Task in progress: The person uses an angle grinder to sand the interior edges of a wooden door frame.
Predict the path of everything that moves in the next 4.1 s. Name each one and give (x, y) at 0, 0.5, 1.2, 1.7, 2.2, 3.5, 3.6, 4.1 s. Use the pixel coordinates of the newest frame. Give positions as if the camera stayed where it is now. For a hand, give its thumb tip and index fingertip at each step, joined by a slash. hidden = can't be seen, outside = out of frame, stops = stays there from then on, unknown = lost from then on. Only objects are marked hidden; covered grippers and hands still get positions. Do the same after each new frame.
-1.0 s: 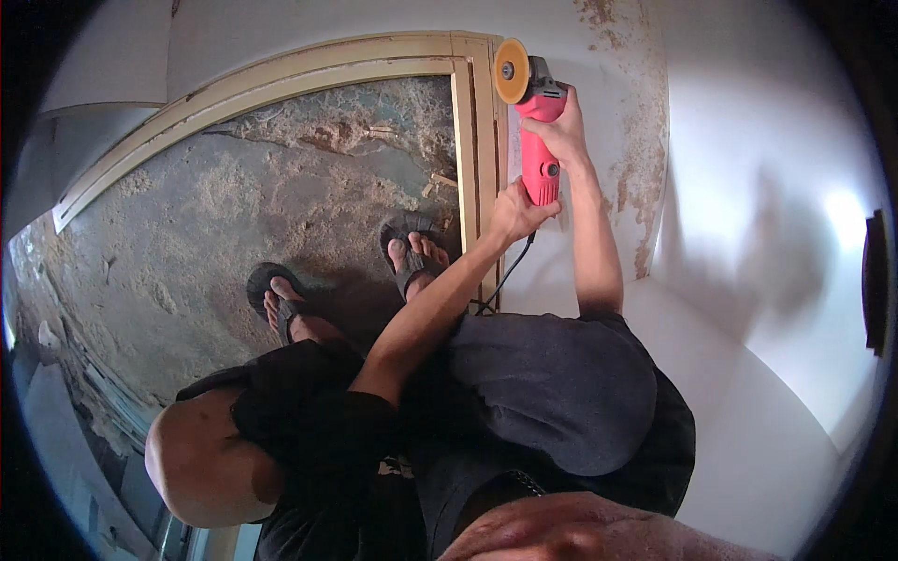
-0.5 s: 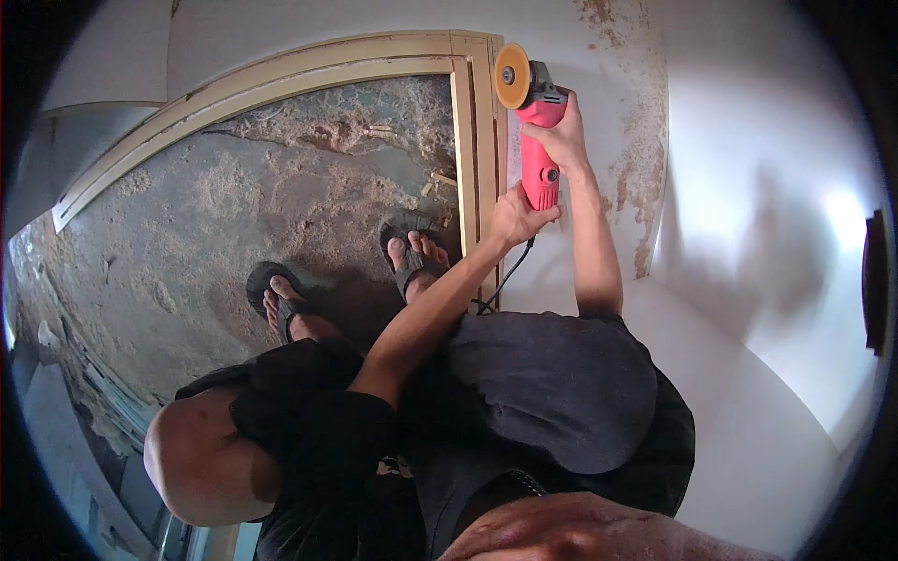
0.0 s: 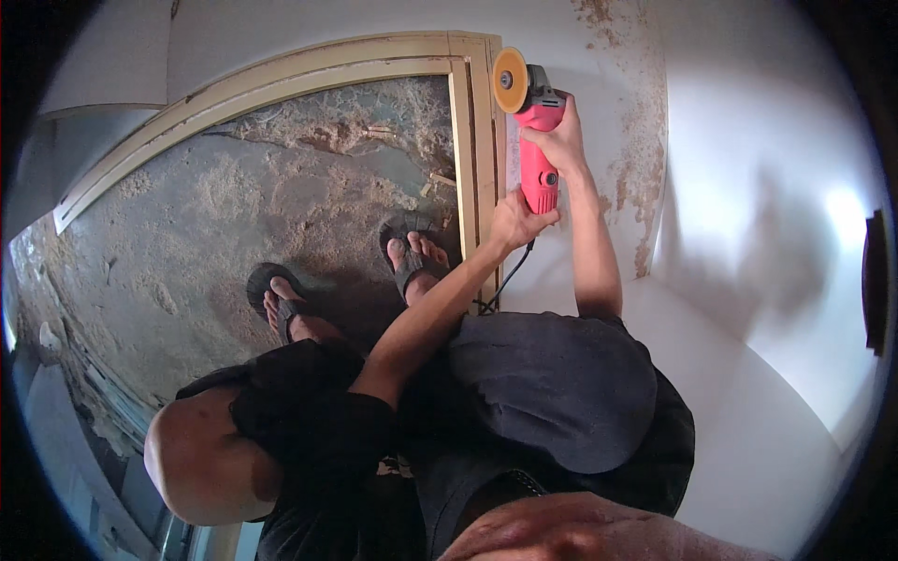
red angle grinder with orange disc: (537, 135) (537, 133) (536, 137) (537, 138) (535, 140) (536, 152) stops
left hand: (556, 215)/(535, 200) (553, 211)/(535, 199) (556, 217)/(535, 202) (557, 219)/(537, 203) (554, 219)/(534, 207) (557, 232)/(532, 216) stops
right hand: (519, 128)/(543, 92) (519, 125)/(543, 91) (519, 129)/(543, 94) (520, 130)/(543, 97) (518, 133)/(542, 98) (521, 143)/(543, 110) (520, 147)/(544, 113) (519, 152)/(546, 117)

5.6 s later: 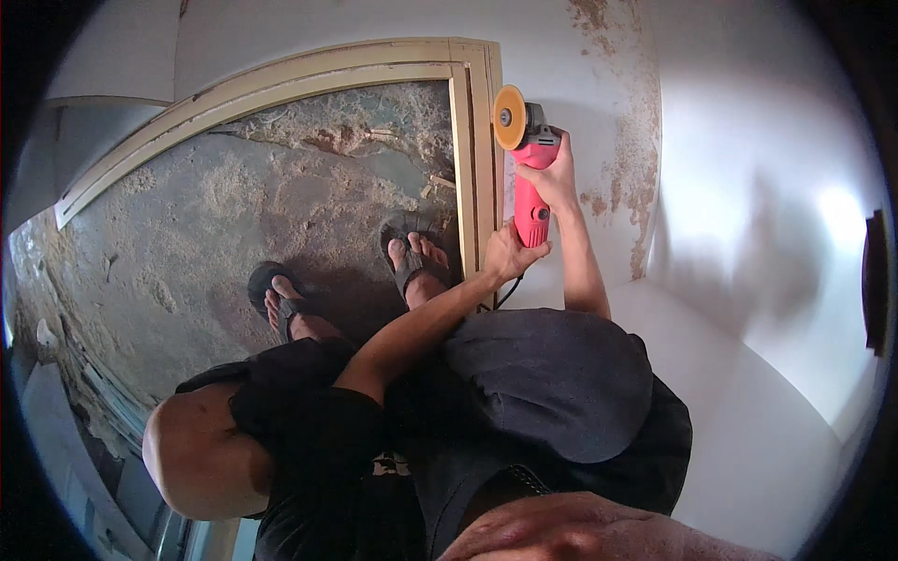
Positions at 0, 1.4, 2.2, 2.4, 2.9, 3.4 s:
red angle grinder with orange disc: (532, 170) (531, 174) (540, 176) (542, 171) (556, 139) (574, 111)
left hand: (550, 246)/(524, 228) (550, 252)/(525, 236) (556, 256)/(528, 232) (555, 251)/(526, 223) (557, 226)/(524, 197) (558, 190)/(528, 149)
right hand: (517, 163)/(540, 130) (516, 168)/(540, 135) (527, 171)/(551, 137) (527, 164)/(554, 132) (543, 130)/(568, 107) (581, 89)/(589, 83)

